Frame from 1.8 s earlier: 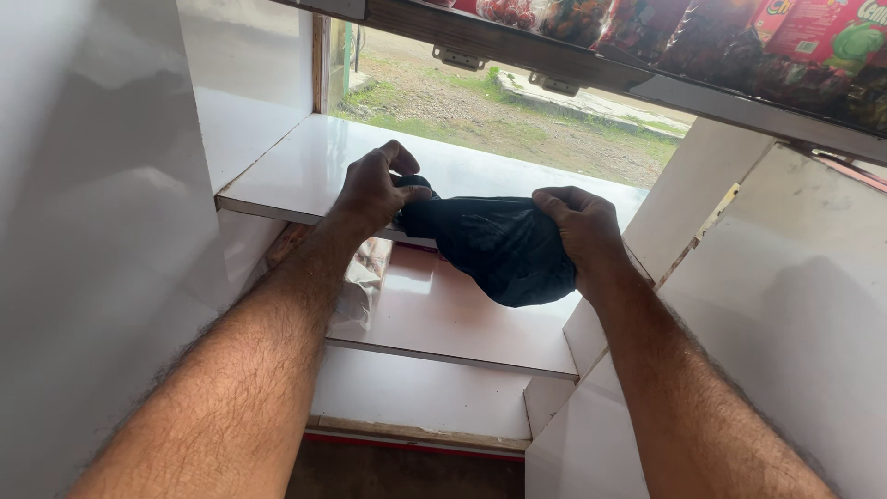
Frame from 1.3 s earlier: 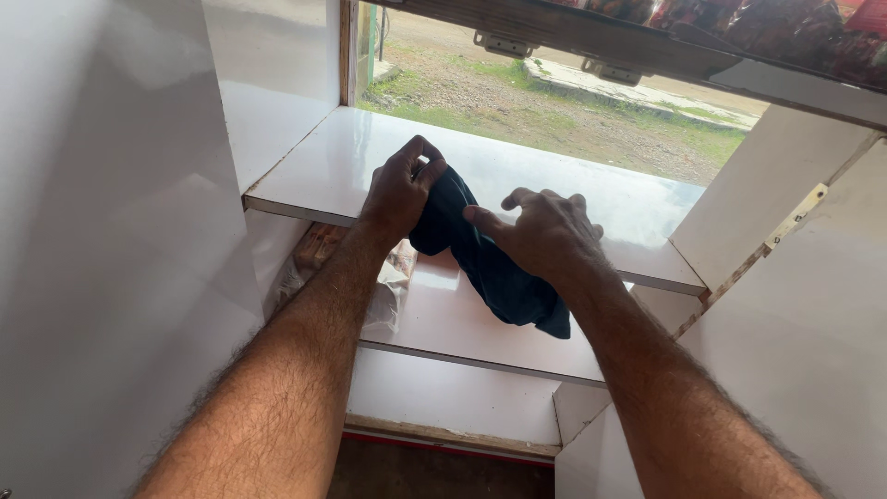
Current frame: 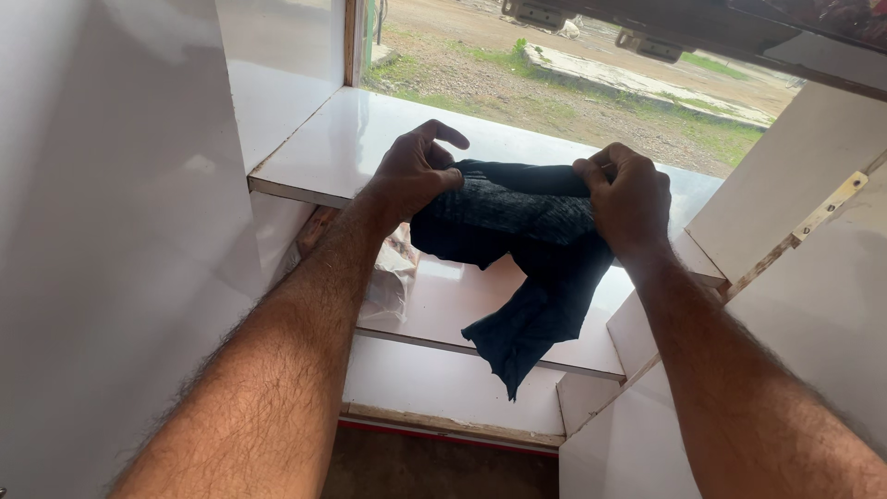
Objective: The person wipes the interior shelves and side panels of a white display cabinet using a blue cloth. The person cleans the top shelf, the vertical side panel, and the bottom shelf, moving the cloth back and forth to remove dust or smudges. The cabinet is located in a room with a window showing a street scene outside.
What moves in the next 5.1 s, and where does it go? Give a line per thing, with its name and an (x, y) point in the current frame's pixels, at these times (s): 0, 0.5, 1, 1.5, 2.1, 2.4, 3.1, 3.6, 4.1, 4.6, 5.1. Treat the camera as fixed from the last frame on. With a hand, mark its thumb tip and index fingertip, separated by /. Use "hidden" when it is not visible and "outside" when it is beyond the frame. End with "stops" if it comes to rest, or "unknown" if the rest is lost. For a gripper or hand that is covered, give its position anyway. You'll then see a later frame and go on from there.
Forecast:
dark blue cloth: (527, 236) (544, 266) (545, 256) (540, 234) (497, 207) (563, 217) (587, 182) (465, 128) (605, 177) (580, 152) (505, 132)
left hand: (457, 182)/(461, 150) (467, 198)/(465, 190) (442, 192)/(456, 196) (451, 179)/(437, 181) (425, 167)/(410, 160) (461, 176)/(456, 163) (484, 173)/(461, 165) (495, 137)/(459, 119) (493, 141)/(462, 124) (494, 129)/(458, 116) (499, 134)/(461, 123)
right hand: (577, 165)/(588, 168) (501, 215)/(484, 206) (466, 214)/(469, 196) (438, 217)/(466, 181) (426, 168)/(445, 155) (524, 178)/(551, 172) (569, 181)/(592, 178) (453, 156)/(454, 142) (572, 162)/(596, 168) (561, 148)/(577, 149) (494, 146)/(503, 134)

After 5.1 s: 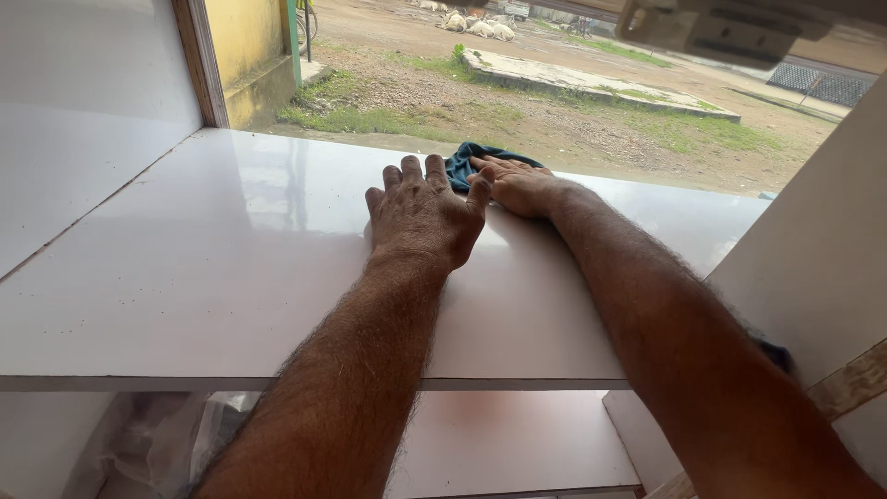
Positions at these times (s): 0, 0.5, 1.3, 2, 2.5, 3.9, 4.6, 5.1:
dark blue cloth: (482, 161) (532, 170) (666, 265) (633, 253) (516, 248) (295, 142) (444, 169) (447, 268)
left hand: (489, 176)/(429, 163) (479, 187)/(433, 168) (516, 244)/(471, 200) (516, 247)/(445, 198) (431, 141)/(374, 121) (377, 141)/(312, 127) (379, 129)/(314, 122) (387, 142)/(331, 111)
right hand: (472, 181)/(478, 162) (526, 176)/(541, 167) (606, 213)/(620, 226) (598, 244)/(597, 233) (393, 239)/(375, 215) (298, 195)/(315, 163) (340, 191)/(348, 149) (329, 194)/(352, 162)

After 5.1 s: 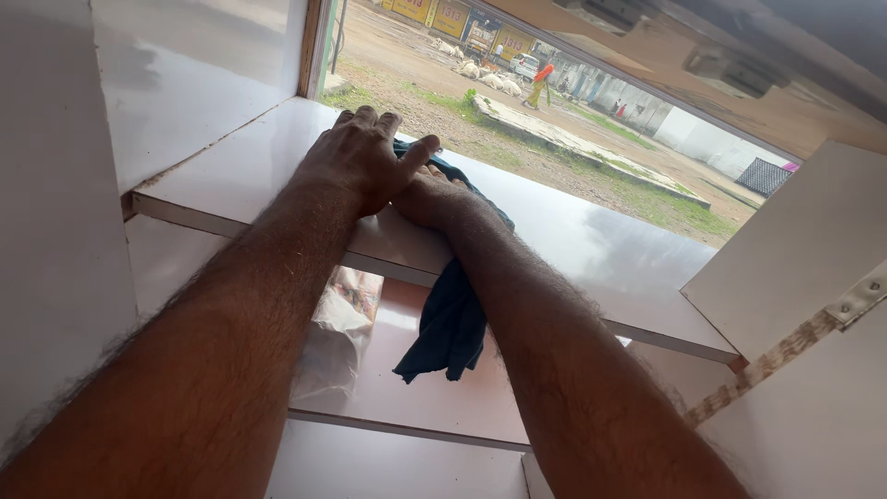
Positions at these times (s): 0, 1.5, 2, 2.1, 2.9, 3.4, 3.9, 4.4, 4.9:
dark blue cloth: (457, 263) (487, 334) (457, 275) (454, 276) (411, 264) (443, 230) (469, 244) (428, 268) (566, 242)
left hand: (438, 143)/(391, 113) (445, 172)/(387, 202) (435, 176)/(378, 147) (437, 178)/(372, 143) (384, 127)/(337, 88) (431, 194)/(396, 171) (440, 230)/(414, 187) (470, 191)/(436, 141) (459, 202)/(425, 167)
right hand: (373, 179)/(393, 160) (417, 249)/(391, 222) (361, 201)/(359, 166) (356, 196)/(362, 169) (295, 207)/(283, 185) (309, 232)/(288, 195) (330, 265)/(324, 214) (374, 220)/(372, 200) (562, 218)/(583, 220)

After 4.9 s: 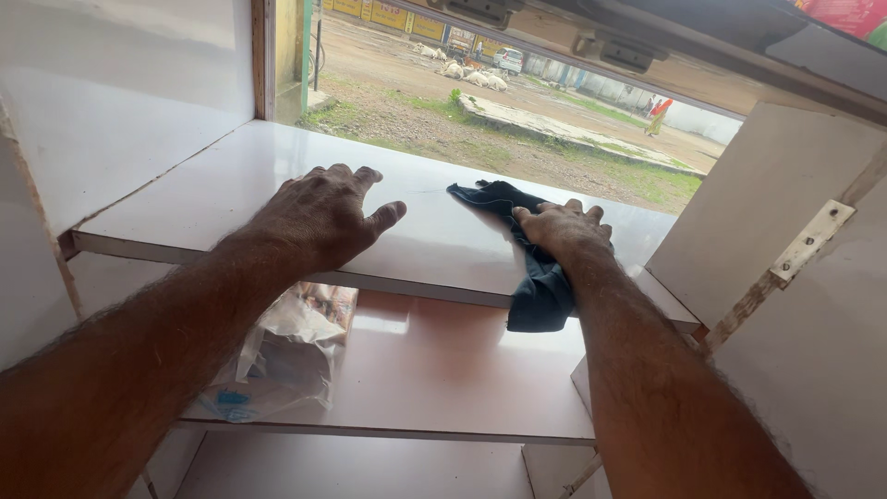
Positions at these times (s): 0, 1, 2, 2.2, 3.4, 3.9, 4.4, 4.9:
dark blue cloth: (527, 236) (480, 162) (528, 183) (495, 175) (596, 137) (598, 139) (529, 147) (518, 176)
left hand: (400, 208)/(370, 178) (451, 173)/(422, 149) (424, 189)/(406, 164) (421, 194)/(406, 165) (418, 192)/(402, 190) (412, 191)/(397, 186) (418, 191)/(403, 175) (426, 191)/(411, 181)
right hand: (518, 213)/(543, 212) (466, 182)/(449, 143) (501, 162)/(498, 135) (502, 187)/(497, 161) (551, 151)/(578, 114) (558, 132)/(579, 107) (464, 140)/(473, 134) (524, 153)/(555, 148)

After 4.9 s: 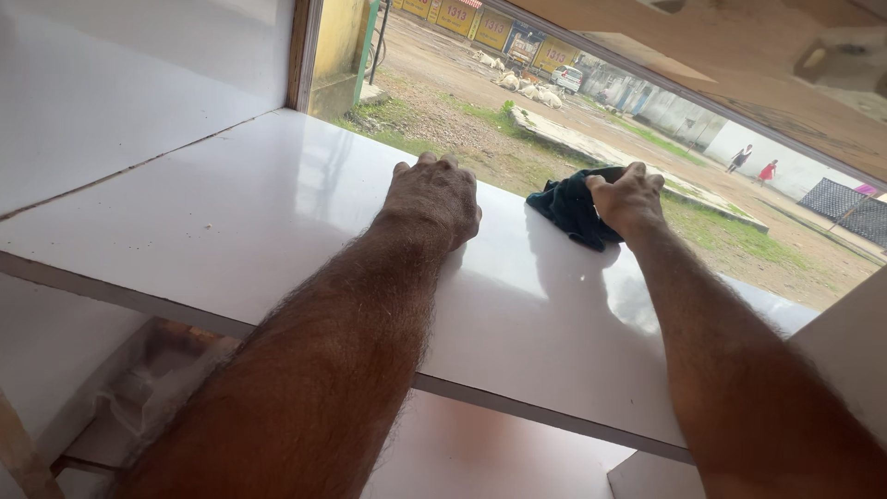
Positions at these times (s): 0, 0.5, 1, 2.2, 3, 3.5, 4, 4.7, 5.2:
dark blue cloth: (579, 205) (563, 182) (586, 167) (454, 45) (378, 89) (432, 66) (426, 86) (435, 65) (417, 42)
left hand: (471, 213)/(453, 197) (466, 197)/(461, 188) (433, 180)/(427, 176) (377, 171)/(361, 132) (381, 184)/(359, 148) (383, 195)/(360, 143) (388, 203)/(366, 149) (385, 203)/(370, 165) (388, 201)/(368, 172)
right hand: (592, 180)/(630, 178) (550, 199)/(560, 179) (598, 158)/(622, 157) (430, 104)/(420, 47) (398, 127)/(387, 104) (426, 104)/(425, 65) (420, 109)/(408, 78) (432, 91)/(420, 54) (413, 80)/(405, 46)

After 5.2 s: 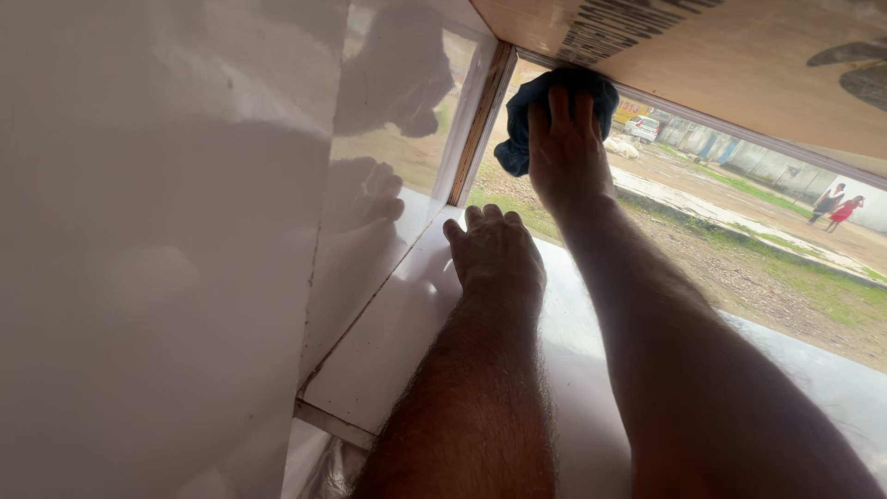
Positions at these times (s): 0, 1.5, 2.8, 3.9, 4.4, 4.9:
dark blue cloth: (552, 108) (484, 188) (694, 166) (503, 144) (542, 251) (525, 225)
left hand: (521, 266)/(498, 234) (500, 227)/(473, 198) (509, 260)/(495, 218) (517, 265)/(491, 219) (521, 228)/(516, 190) (518, 234)/(516, 210)
right hand: (544, 144)/(539, 112) (468, 226)/(463, 214) (645, 206)/(689, 188) (511, 186)/(502, 162) (528, 207)/(521, 199) (508, 262)/(512, 238)

